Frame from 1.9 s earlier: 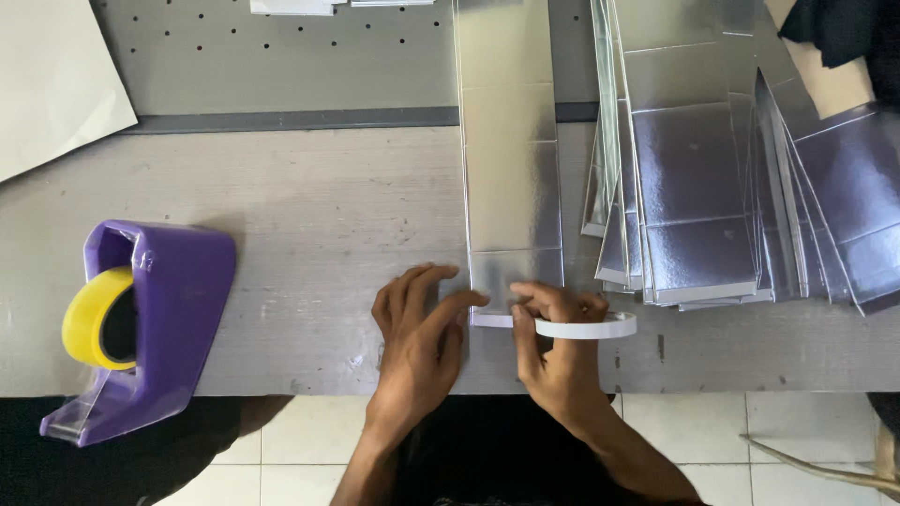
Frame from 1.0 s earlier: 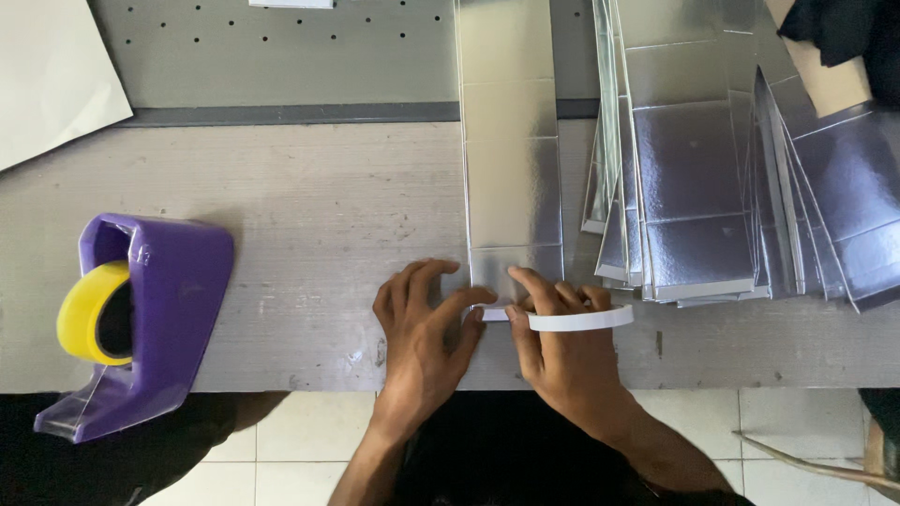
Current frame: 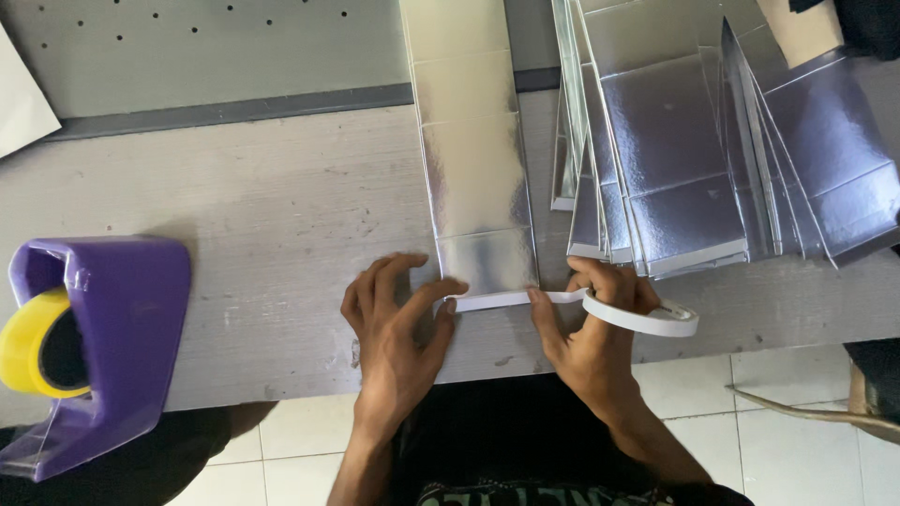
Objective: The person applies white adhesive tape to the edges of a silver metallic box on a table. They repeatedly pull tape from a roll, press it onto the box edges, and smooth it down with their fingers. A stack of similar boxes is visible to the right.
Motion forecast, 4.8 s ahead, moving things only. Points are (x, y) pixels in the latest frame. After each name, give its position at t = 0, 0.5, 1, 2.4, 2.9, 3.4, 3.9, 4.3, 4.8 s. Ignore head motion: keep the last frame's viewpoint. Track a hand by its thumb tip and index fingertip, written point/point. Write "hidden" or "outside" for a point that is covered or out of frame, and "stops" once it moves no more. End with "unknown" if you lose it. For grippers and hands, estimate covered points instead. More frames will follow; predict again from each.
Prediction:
white tape roll: (640, 312) (636, 311) (629, 296) (707, 308) outside (537, 286) (530, 278) (523, 285) (652, 313)
flat silver box blank: (471, 124) (471, 124) (468, 123) (532, 153) (677, 80) stops
left hand: (447, 308)/(462, 293) (500, 294)/(466, 287) (435, 293)/(444, 260) (591, 375)/(591, 314) (511, 334)/(512, 296) (418, 316)/(448, 282) (433, 308)/(454, 289) (445, 307)/(457, 290) (447, 306)/(461, 293)
right hand: (536, 290)/(571, 266) (534, 287)/(565, 264) (549, 295)/(562, 263) (641, 320)/(623, 334) (800, 263)/(837, 239) (465, 302)/(475, 247) (463, 301)/(464, 240) (453, 302)/(455, 248) (587, 303)/(618, 266)

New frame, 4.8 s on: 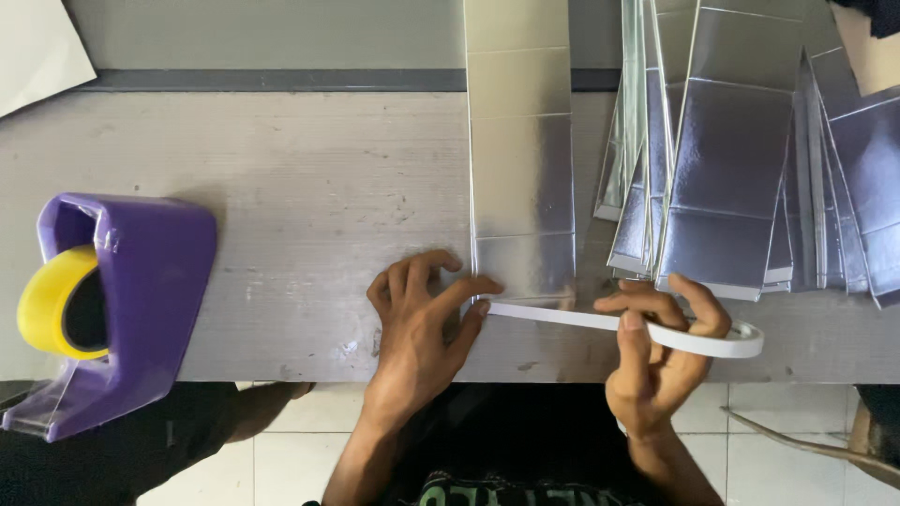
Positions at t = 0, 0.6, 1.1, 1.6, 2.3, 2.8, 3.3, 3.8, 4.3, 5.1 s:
white tape roll: (703, 337) (686, 344) (679, 336) (675, 328) (674, 330) (674, 322) (730, 405) (675, 328) (860, 334) (667, 350)
flat silver box blank: (519, 118) (519, 118) (519, 118) (519, 118) (531, 116) (532, 111) (531, 116) (553, 126) (719, 96) (728, 84)
left hand: (483, 304)/(498, 292) (490, 302)/(503, 290) (503, 305)/(504, 286) (507, 295)/(507, 286) (485, 301)/(505, 280) (554, 295)/(578, 230) (556, 295)/(579, 233) (596, 342)/(602, 315) (597, 354)/(602, 318) (581, 359)/(576, 350)
right hand: (632, 318)/(671, 284) (572, 300)/(645, 283) (567, 298)/(634, 274) (569, 296)/(624, 265) (575, 294)/(623, 266) (604, 304)/(619, 272) (640, 383)/(666, 398) (616, 361)/(591, 337) (766, 319)/(750, 336) (587, 380)/(583, 321)

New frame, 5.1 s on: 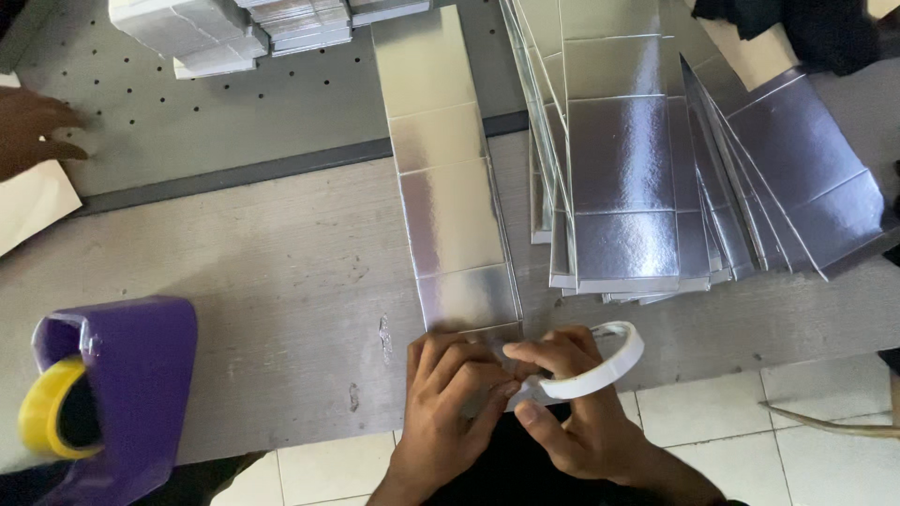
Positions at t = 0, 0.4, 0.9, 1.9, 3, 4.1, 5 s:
white tape roll: (591, 361) (585, 361) (578, 363) (524, 322) (602, 352) (599, 344) (590, 338)
left hand: (514, 384)/(508, 376) (496, 382)/(486, 370) (456, 385)/(460, 383) (403, 362)/(433, 324) (424, 348)/(443, 327) (446, 339)/(447, 322) (497, 323)/(488, 265)
right hand: (523, 403)/(513, 347) (517, 400)/(514, 345) (507, 369)/(528, 315) (464, 320)/(466, 276) (533, 325)/(552, 289) (513, 324)/(540, 289) (527, 339)/(528, 316)

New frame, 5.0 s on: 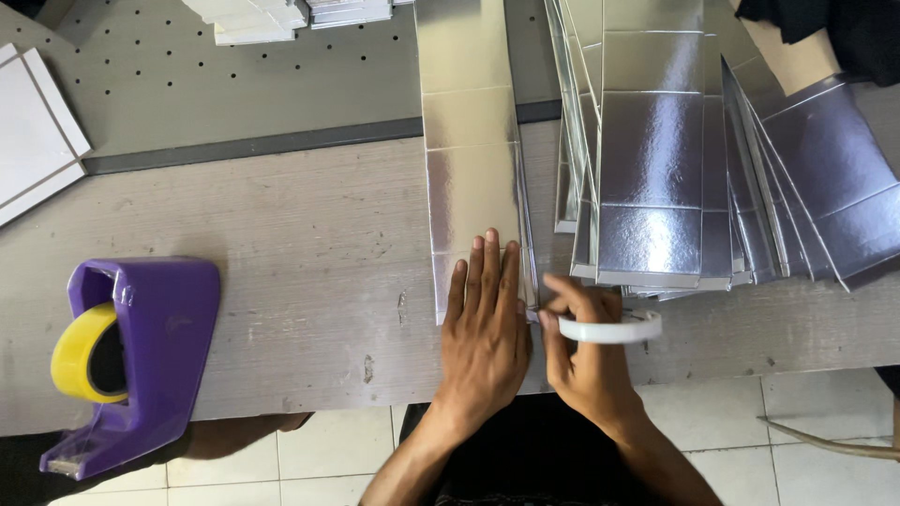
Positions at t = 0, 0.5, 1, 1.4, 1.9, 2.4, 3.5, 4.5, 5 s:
white tape roll: (609, 326) (669, 386) (662, 344) (800, 319) (846, 336) (584, 378) (542, 325) (628, 319) (623, 327)
flat silver box blank: (471, 149) (474, 158) (501, 178) (602, 119) (660, 101) stops
left hand: (519, 304)/(515, 246) (516, 337)/(521, 285) (579, 387)/(586, 367) (542, 360)/(534, 310) (563, 377)/(551, 323) (504, 372)/(494, 371) (423, 334)/(453, 312) (451, 325)/(469, 313) (451, 324)/(468, 310)
right hand: (546, 324)/(548, 301) (587, 397)/(590, 390) (592, 348)/(589, 362) (706, 307)/(692, 321) (752, 323)/(735, 292) (507, 367)/(522, 308) (476, 313)/(482, 275) (562, 315)/(578, 285) (527, 312)/(562, 290)

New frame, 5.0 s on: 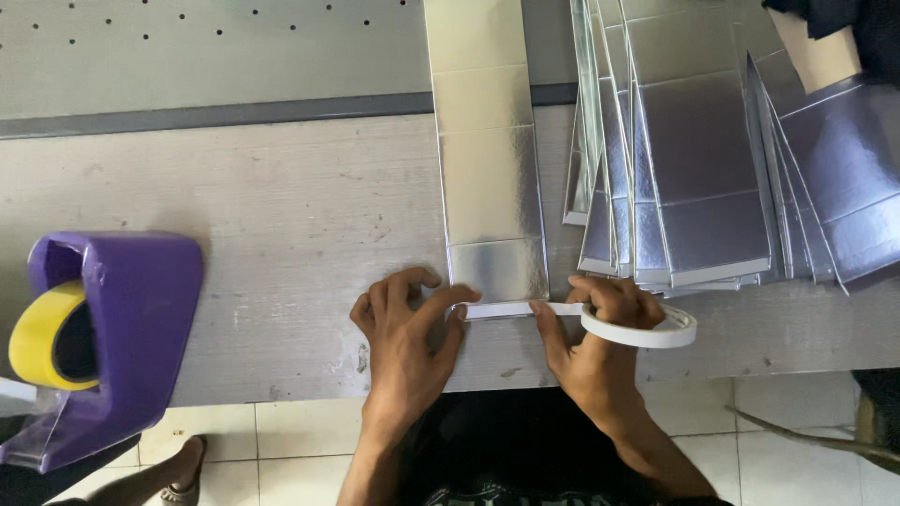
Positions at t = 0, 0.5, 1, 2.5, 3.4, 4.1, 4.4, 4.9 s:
white tape roll: (637, 325) (634, 320) (633, 318) (640, 347) outside (589, 365) (590, 344) (548, 314)
flat silver box blank: (487, 134) (487, 134) (487, 134) (490, 149) (666, 100) stops
left hand: (457, 315)/(477, 300) (470, 309)/(467, 270) (441, 317)/(467, 271) (558, 342)/(561, 299) (449, 336)/(447, 297) (502, 378)/(492, 382) (477, 369)/(469, 372) (422, 322)/(453, 300)
right hand: (536, 304)/(575, 283) (536, 299)/(570, 278) (544, 299)/(566, 273) (597, 375)/(567, 362) (799, 269)/(833, 251) (500, 380)/(519, 318) (514, 357)/(547, 298) (483, 312)/(495, 261)

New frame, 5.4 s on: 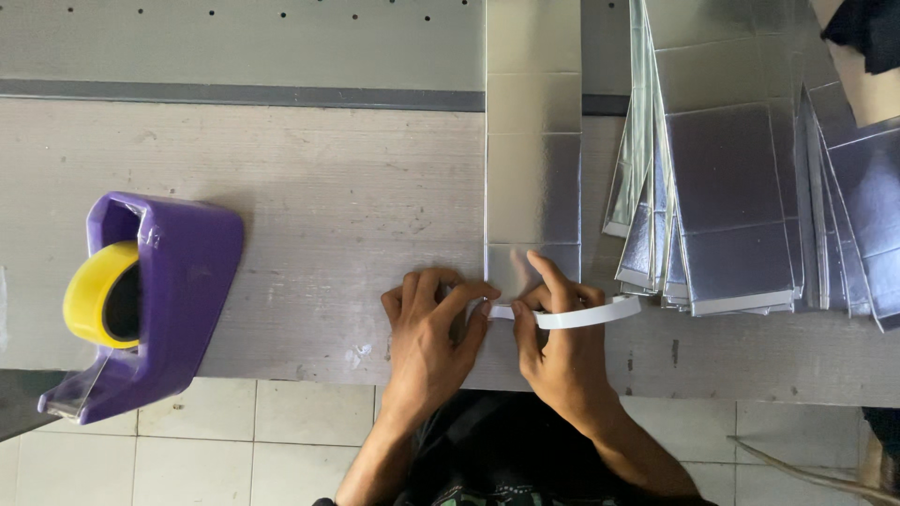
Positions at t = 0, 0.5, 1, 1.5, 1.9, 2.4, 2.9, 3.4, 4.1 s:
white tape roll: (586, 312) (570, 318) (680, 352) (672, 344) (666, 340) (657, 322) (655, 332) (688, 371) outside
flat silver box blank: (533, 136) (533, 136) (533, 136) (533, 136) (533, 136) (531, 136) (530, 139) (533, 138) (764, 101)
left hand: (486, 307)/(494, 293) (489, 312)/(505, 294) (490, 311)/(508, 297) (491, 311)/(509, 294) (528, 303)/(510, 294) (517, 300)/(540, 254) (565, 305)/(576, 245) (564, 326)/(581, 278) (554, 346)/(559, 298)
right hand: (519, 305)/(531, 258) (509, 314)/(515, 266) (602, 316)/(627, 285) (576, 305)/(614, 281) (577, 306)/(608, 277) (587, 314)/(604, 272) (589, 323)/(601, 295) (615, 380)/(601, 362) (830, 311)/(823, 333)

